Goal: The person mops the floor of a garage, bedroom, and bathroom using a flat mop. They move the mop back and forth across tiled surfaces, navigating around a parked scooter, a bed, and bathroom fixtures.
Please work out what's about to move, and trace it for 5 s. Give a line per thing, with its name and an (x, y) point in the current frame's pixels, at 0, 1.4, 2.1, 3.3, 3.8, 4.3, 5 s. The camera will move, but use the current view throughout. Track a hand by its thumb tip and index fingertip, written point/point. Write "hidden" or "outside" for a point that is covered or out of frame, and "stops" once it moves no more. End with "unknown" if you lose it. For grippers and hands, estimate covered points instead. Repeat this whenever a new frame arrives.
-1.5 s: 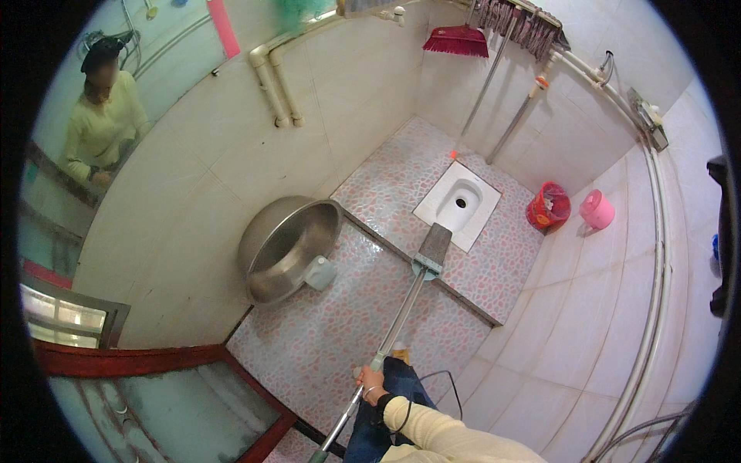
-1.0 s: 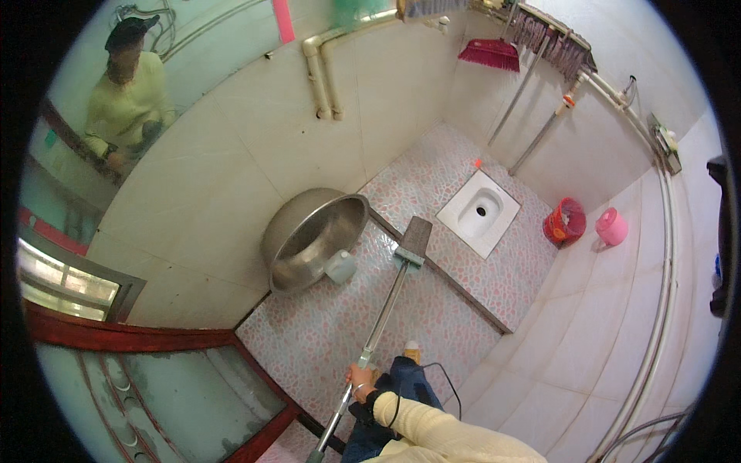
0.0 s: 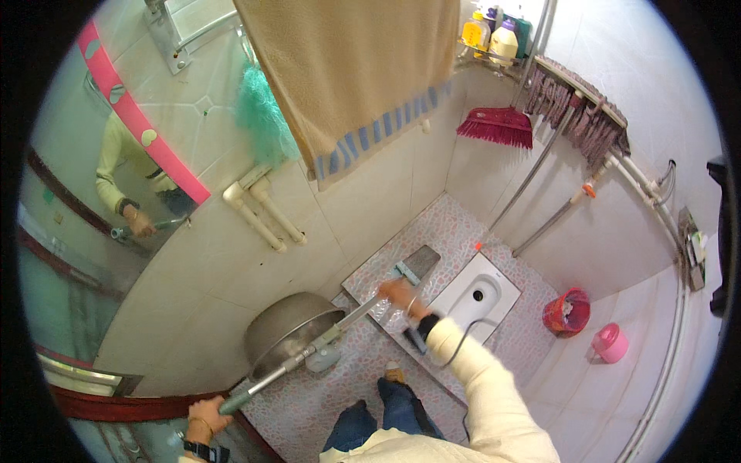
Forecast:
flat mop with green-grip metal handle: (333, 332) (322, 279) (352, 302) (337, 324) (337, 333) (331, 343) (345, 344)
left hand: (231, 419)/(222, 404) (229, 335)/(227, 324) (259, 375)/(247, 362) (247, 410)/(235, 397) (246, 427)/(233, 415) (243, 441)/(230, 426) (251, 459)/(240, 446)
right hand: (381, 297)/(377, 293) (425, 208)/(432, 205) (371, 285)/(367, 284) (353, 305)/(350, 306) (346, 316)/(344, 316) (330, 337)/(332, 335) (338, 361)/(339, 356)

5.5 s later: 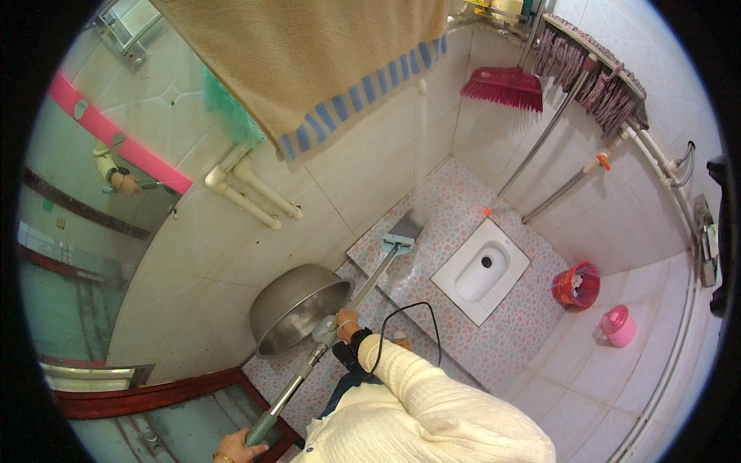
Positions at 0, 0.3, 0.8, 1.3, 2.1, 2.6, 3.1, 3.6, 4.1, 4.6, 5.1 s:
flat mop with green-grip metal handle: (340, 318) (343, 317) (346, 298) (350, 288) (339, 313) (338, 326) (330, 333) (324, 326) (311, 310) (310, 304) (319, 295)
left hand: (267, 447)/(257, 434) (282, 437)/(269, 429) (290, 414)/(275, 411) (291, 397)/(276, 394) (270, 431)/(258, 420) (266, 452)/(260, 438) (258, 454)/(248, 443) (239, 441)/(229, 426) (210, 419)/(195, 403) (205, 409)/(191, 391) (214, 394)/(200, 377)
right hand: (340, 328)/(343, 324) (343, 314)/(346, 313) (353, 294)/(356, 290) (357, 284)/(359, 279) (336, 314)/(342, 307) (337, 336)/(339, 325) (330, 341)/(335, 333) (318, 318)/(319, 315) (323, 287)/(321, 289) (330, 275)/(326, 278) (340, 266)/(338, 269)

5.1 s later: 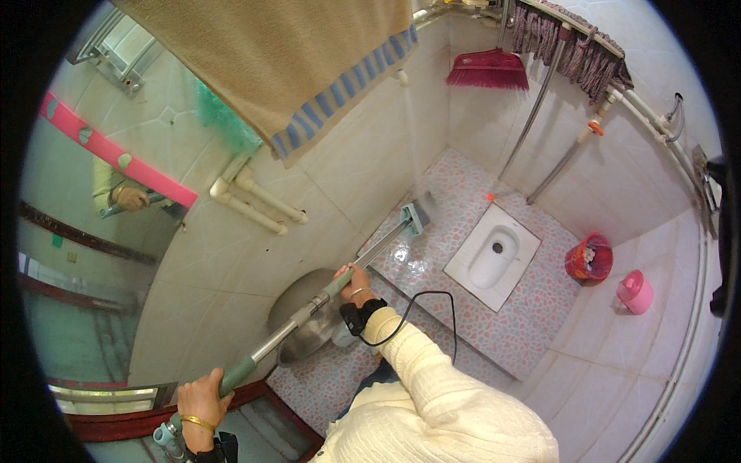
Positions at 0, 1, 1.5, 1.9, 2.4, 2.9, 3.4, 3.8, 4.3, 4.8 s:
flat mop with green-grip metal handle: (330, 291) (335, 299) (328, 315) (329, 322) (333, 329) (341, 339) (352, 337) (357, 329) (356, 328) (344, 322)
left hand: (232, 397)/(217, 381) (243, 401)/(231, 385) (240, 418)/(229, 403) (241, 427)/(229, 412) (246, 440)/(234, 424) (258, 456)/(250, 440) (282, 461)/(268, 446) outside/(264, 452) outside/(266, 453) (278, 443)/(266, 424)
right hand: (349, 263)/(347, 266) (354, 275)/(352, 278) (346, 289)/(344, 293) (344, 298)/(343, 302) (344, 310)/(342, 313) (347, 323)/(346, 326) (353, 323)/(349, 325) (348, 348)/(350, 343) (350, 352)/(348, 344) (352, 300)/(351, 304)

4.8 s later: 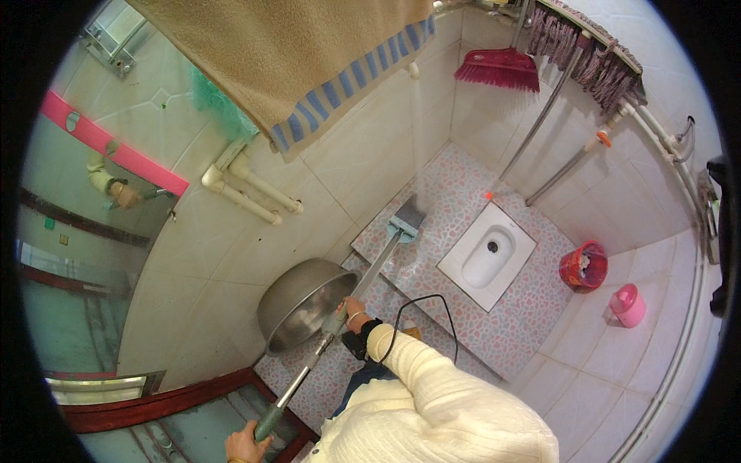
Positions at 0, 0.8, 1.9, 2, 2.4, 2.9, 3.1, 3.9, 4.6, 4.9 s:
flat mop with green-grip metal handle: (337, 318) (345, 278) (349, 298) (349, 299) (351, 307) (344, 325) (340, 329) (344, 313) (341, 321) (339, 329)
left hand: (268, 441)/(256, 422) (256, 412)/(248, 380) (262, 404)/(262, 374) (264, 404)/(264, 374) (264, 415)/(261, 385) (261, 424)/(256, 399) (262, 420)/(257, 397) (277, 426)/(272, 414) (278, 437)/(269, 421) (286, 449)/(282, 436)
right hand: (345, 295)/(344, 298) (367, 251)/(357, 250) (369, 270)/(365, 275) (369, 269)/(366, 274) (367, 282)/(366, 285) (364, 297)/(364, 301) (363, 299)/(364, 303) (350, 301)/(357, 307) (348, 302)/(347, 306) (346, 314)/(345, 317)

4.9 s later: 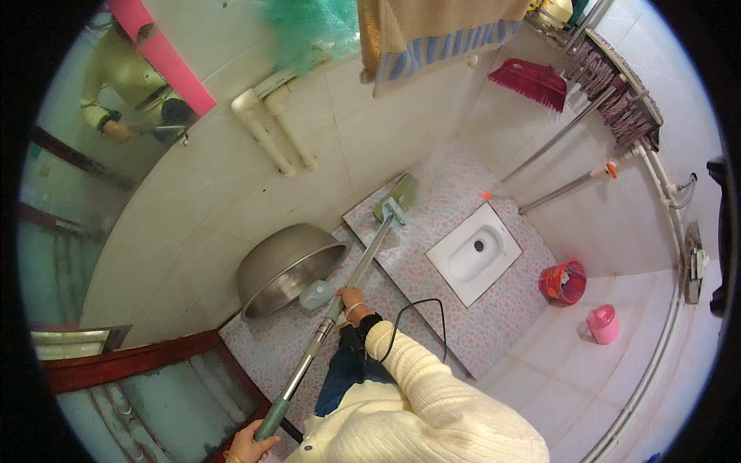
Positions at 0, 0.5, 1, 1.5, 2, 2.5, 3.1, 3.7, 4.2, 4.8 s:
flat mop with green-grip metal handle: (338, 304) (345, 308) (366, 337) (399, 334) (375, 362) (343, 369) (325, 336) (350, 250) (348, 241) (328, 250)
left hand: (278, 439)/(271, 424) (282, 438)/(281, 428) (279, 433)/(276, 429) (327, 411)/(326, 406) (283, 443)/(285, 439) outside (270, 435)/(266, 426) (284, 344)/(267, 334) (287, 322)/(272, 306) (245, 337)/(231, 331)
right hand: (339, 290)/(338, 292) (346, 287)/(349, 290) (378, 314)/(374, 319) (409, 322)/(407, 326) (373, 360)/(372, 362) (319, 389)/(321, 390) (326, 319)/(327, 324) (350, 236)/(353, 241) (338, 234)/(341, 239) (313, 237)/(318, 244)

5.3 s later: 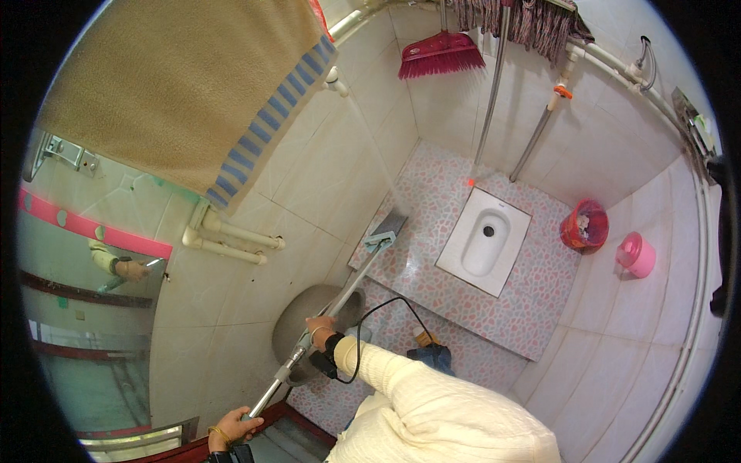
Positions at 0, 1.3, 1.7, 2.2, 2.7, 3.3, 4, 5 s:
flat mop with green-grip metal handle: (316, 328) (325, 347) (326, 353) (329, 353) (334, 341) (345, 316) (353, 318) (344, 361)
left hand: (262, 421)/(256, 422) (274, 446)/(274, 445) (277, 452)/(277, 452) (286, 445)/(282, 445) (292, 434)/(284, 430) (307, 405)/(297, 401) (312, 406)/(298, 395) (310, 457)/(297, 447)
right hand: (312, 314)/(324, 321) (310, 348)/(321, 345) (318, 364)/(319, 361) (333, 362)/(332, 356) (326, 326)/(334, 330) (340, 297)/(343, 299) (353, 300)/(356, 302) (339, 350)/(342, 351)

